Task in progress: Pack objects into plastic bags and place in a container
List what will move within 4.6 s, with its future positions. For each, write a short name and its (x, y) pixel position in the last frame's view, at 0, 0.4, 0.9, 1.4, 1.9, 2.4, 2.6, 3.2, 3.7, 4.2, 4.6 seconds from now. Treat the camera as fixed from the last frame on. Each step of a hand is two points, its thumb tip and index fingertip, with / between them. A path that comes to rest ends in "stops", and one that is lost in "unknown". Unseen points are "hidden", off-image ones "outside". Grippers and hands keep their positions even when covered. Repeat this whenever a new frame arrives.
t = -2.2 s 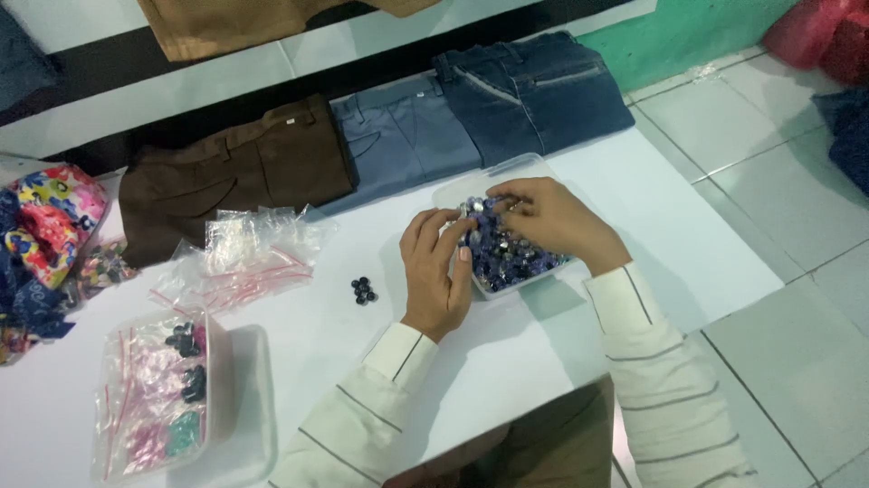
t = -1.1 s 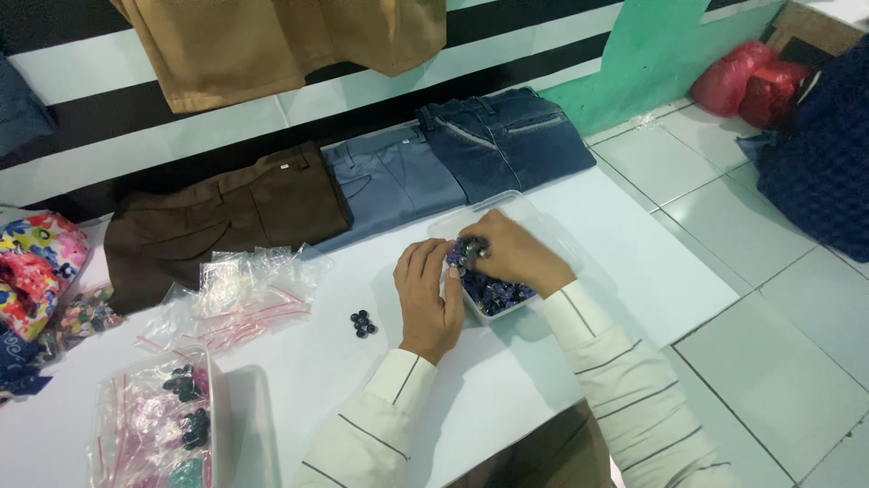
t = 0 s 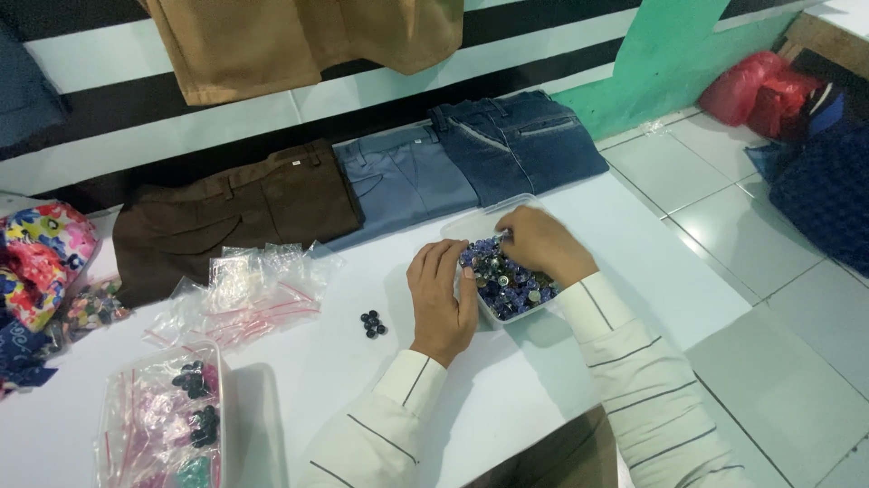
black button: hidden hidden hidden hidden (505, 248) (488, 257) (488, 258) (482, 255) stops
left hand: (465, 270)/(468, 243) (468, 267)/(469, 241) (474, 268)/(473, 243) (482, 269)/(482, 249) (481, 273)/(488, 252) (485, 266)/(491, 253) (491, 265)/(492, 255) (481, 261)/(484, 254) stops
right hand: (504, 239)/(499, 231) (525, 233)/(514, 223) (522, 254)/(514, 245) (521, 241)/(519, 239) (509, 249)/(500, 241) (487, 258)/(479, 258) (490, 259)/(480, 259) (506, 253)/(499, 240) (523, 237)/(511, 229) (531, 240)/(514, 226) (518, 257)/(513, 243)

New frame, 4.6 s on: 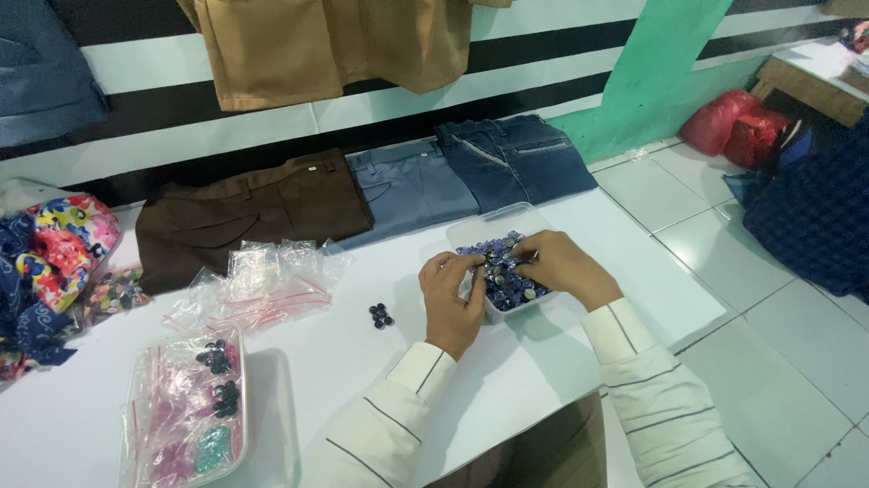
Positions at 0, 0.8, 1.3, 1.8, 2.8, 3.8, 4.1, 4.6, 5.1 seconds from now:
black button: (483, 263) (452, 290) (401, 345) (395, 357) (390, 344) stops
black button: hidden (471, 259) (410, 341) (404, 352) (400, 342) stops
left hand: (479, 271)/(485, 261) (448, 293)/(453, 284) (393, 347)/(400, 338) (390, 357)/(390, 349) (372, 341)/(373, 336) (379, 342)/(383, 323) (375, 340)/(375, 313) (377, 355)/(383, 341) (385, 356)/(385, 339)
right hand: (517, 266)/(513, 253) (468, 268)/(459, 257) (411, 345)/(406, 337) (408, 354)/(404, 345) (408, 335)/(398, 325) (412, 332)/(395, 321) (416, 334)/(398, 312) (414, 345)/(404, 340) (406, 344)/(403, 341)

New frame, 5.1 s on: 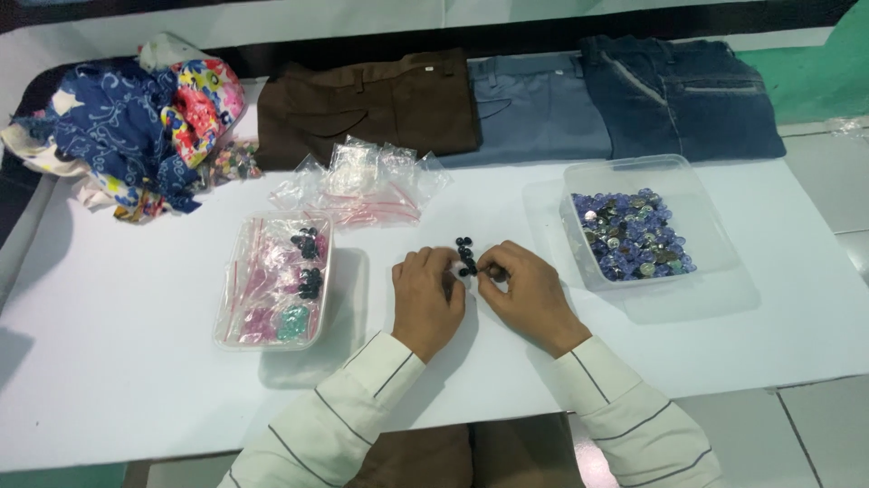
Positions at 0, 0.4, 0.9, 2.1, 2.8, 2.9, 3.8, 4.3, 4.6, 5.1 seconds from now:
small clear zip bag: (432, 180) (432, 180) (432, 180) (424, 213) (443, 175) (437, 174) (430, 184) (427, 178) (428, 181) (436, 196)
left hand: (455, 283)/(458, 265) (446, 280)/(457, 262) (450, 283)/(457, 258) (406, 246)/(400, 212) (429, 191)/(432, 194) (439, 195)/(442, 199) (447, 203)/(451, 202) (429, 198)/(434, 199) (429, 203)/(431, 205) (434, 208)/(430, 216)
right hand: (479, 276)/(477, 273) (483, 271)/(473, 263) (479, 272)/(469, 258) (440, 209)/(438, 205) (451, 181)/(451, 179) (439, 185)/(444, 183) (445, 188)/(441, 190) (443, 199)/(442, 193) (451, 194)/(453, 196) (459, 193)/(445, 199)

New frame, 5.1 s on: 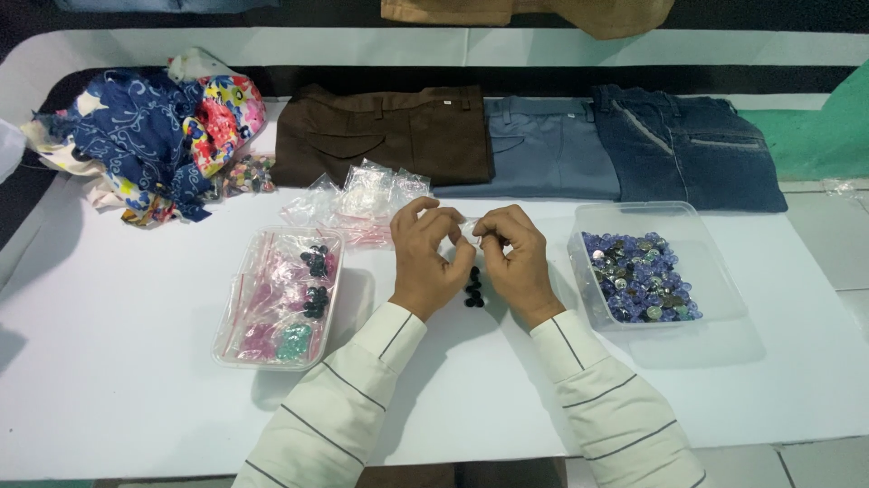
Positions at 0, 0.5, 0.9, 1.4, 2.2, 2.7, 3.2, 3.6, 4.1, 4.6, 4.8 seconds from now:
small clear zip bag: (464, 230) (463, 243) (454, 227) (446, 225) (456, 237) (453, 232) (454, 233) (465, 237) (457, 229) stops
bunch of black buttons: (474, 287) (474, 287) (474, 287) (474, 287) (474, 287) (474, 287) (474, 287) (474, 287) (475, 294) (478, 296) (447, 248)
left hand: (462, 242)/(458, 249) (480, 260)/(474, 209) (470, 238)/(452, 206) (465, 236)/(445, 204) (481, 245)/(460, 210) (476, 240)/(454, 207) (476, 239)/(453, 207) (488, 244)/(470, 210) (481, 232)/(458, 203) stops
right hand: (487, 230)/(474, 234) (489, 235)/(467, 228) (488, 239)/(477, 230) (461, 273)/(465, 264) (486, 215)/(483, 203) (484, 294)/(469, 278) (495, 241)/(489, 231) (492, 210)/(485, 203) (471, 292)/(475, 284) (475, 285)/(481, 280) (480, 271)/(486, 263)

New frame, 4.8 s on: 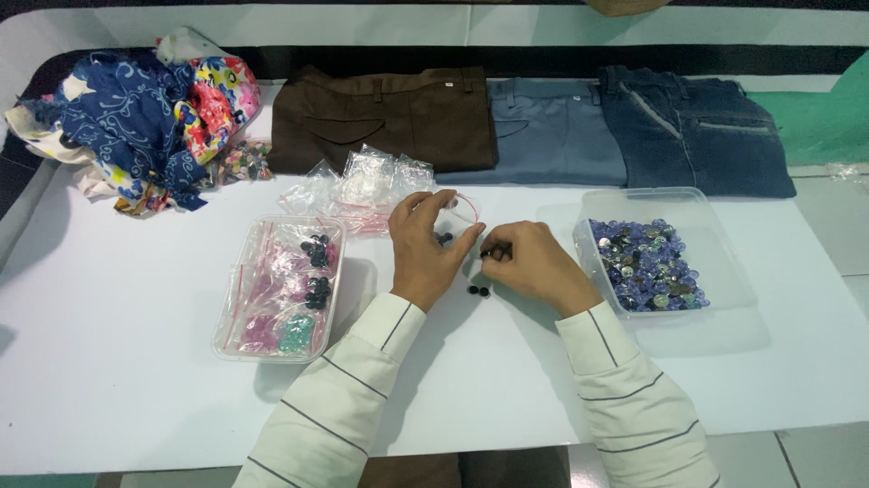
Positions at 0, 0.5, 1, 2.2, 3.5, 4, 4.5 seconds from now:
small clear zip bag: (456, 221) (472, 231) (457, 219) (484, 251) (365, 309) (290, 340) (290, 323)
bunch of black buttons: (445, 239) (462, 248) (447, 236) (474, 269) (376, 317) (293, 343) (309, 321)
left hand: (479, 225)/(453, 194) (496, 245)/(480, 207) (483, 224)/(457, 193) (501, 267)/(483, 210) (317, 303)/(310, 306) (280, 358)/(273, 322) (282, 375)/(251, 332)
right hand: (479, 262)/(486, 254) (485, 221)/(487, 206) (472, 299)/(469, 282) (494, 249)/(492, 245) (366, 297)/(366, 294) (280, 404)/(274, 333) (308, 375)/(289, 306)

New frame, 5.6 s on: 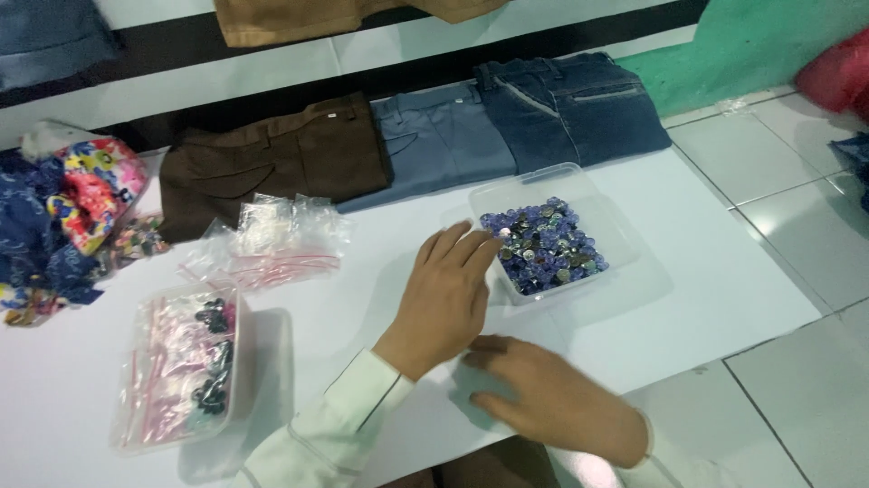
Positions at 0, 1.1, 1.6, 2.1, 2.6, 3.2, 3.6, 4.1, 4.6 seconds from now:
dark button: hidden hidden hidden (511, 212) (489, 226) (488, 226) (487, 226) (478, 228) (474, 229)
left hand: (472, 279)/(501, 243) (469, 250)/(487, 231) (467, 248)/(486, 229) (472, 248)/(482, 226) (486, 240)/(488, 226) (479, 245)/(491, 224) (490, 241)/(486, 219) (480, 233)/(483, 217) (476, 236)/(481, 216)
right hand: (476, 400)/(462, 365) (536, 252)/(526, 239) (530, 223)/(517, 219) (516, 217)/(505, 212) (490, 220)/(484, 224) (530, 219)/(524, 217) (482, 231)/(483, 225) (502, 222)/(498, 219) (517, 221)/(511, 219)

